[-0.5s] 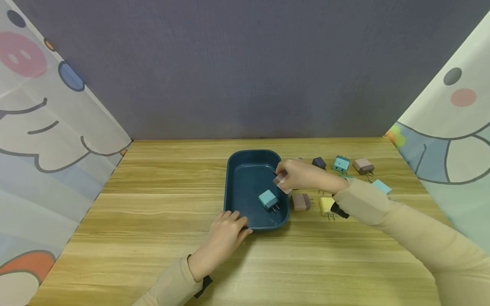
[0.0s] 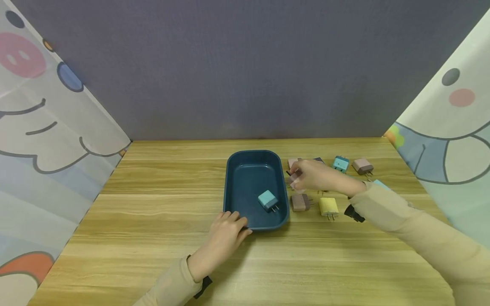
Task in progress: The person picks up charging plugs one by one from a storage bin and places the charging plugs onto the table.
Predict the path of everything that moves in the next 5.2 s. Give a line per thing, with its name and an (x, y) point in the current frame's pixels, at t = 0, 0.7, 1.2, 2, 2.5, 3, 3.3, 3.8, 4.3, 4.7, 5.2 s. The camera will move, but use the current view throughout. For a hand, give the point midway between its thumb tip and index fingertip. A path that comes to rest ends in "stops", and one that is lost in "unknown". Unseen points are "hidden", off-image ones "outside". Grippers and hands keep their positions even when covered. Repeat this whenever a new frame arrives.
pink and brown charging plug: (296, 180) (314, 180) (327, 185) (343, 192) (350, 196) (353, 201) (354, 204) (354, 207) stops
right hand: (294, 181) (313, 183) (327, 188) (343, 195) (352, 200) (356, 204) (357, 206) (357, 208) (356, 208) stops

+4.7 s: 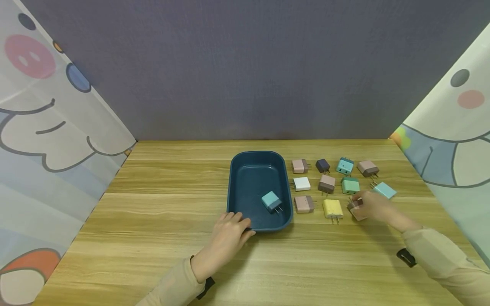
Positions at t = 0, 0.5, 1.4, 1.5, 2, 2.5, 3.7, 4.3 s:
right hand: (360, 210) (358, 210) (355, 207) (354, 203) (345, 193) (323, 187) (274, 195) (265, 203)

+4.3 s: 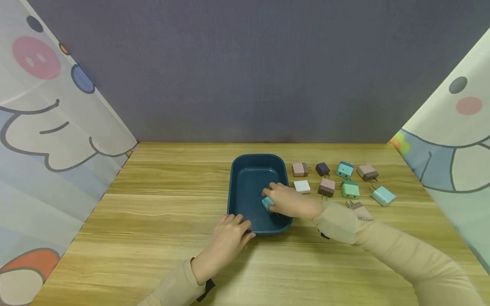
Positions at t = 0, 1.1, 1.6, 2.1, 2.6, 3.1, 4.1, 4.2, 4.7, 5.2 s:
two-tone teal charging plug: (269, 203) (267, 204) (267, 205) (266, 205) (264, 202) (263, 198) (272, 190) (274, 189) (288, 186) (302, 185)
right hand: (265, 205) (263, 209) (263, 210) (262, 212) (260, 208) (260, 203) (267, 194) (269, 192) (284, 188) (299, 187)

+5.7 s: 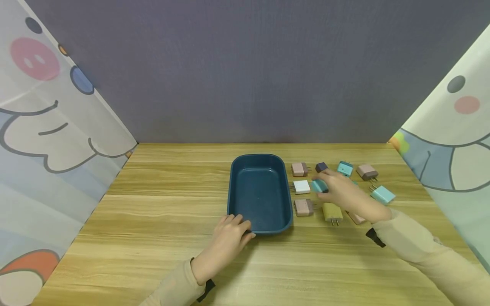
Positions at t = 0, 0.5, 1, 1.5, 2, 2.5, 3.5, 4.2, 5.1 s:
two-tone teal charging plug: (319, 186) (338, 190) (357, 191) (369, 196) (377, 202) (381, 206) (380, 210) stops
right hand: (317, 189) (336, 192) (354, 193) (368, 197) (379, 204) (382, 209) (381, 213) stops

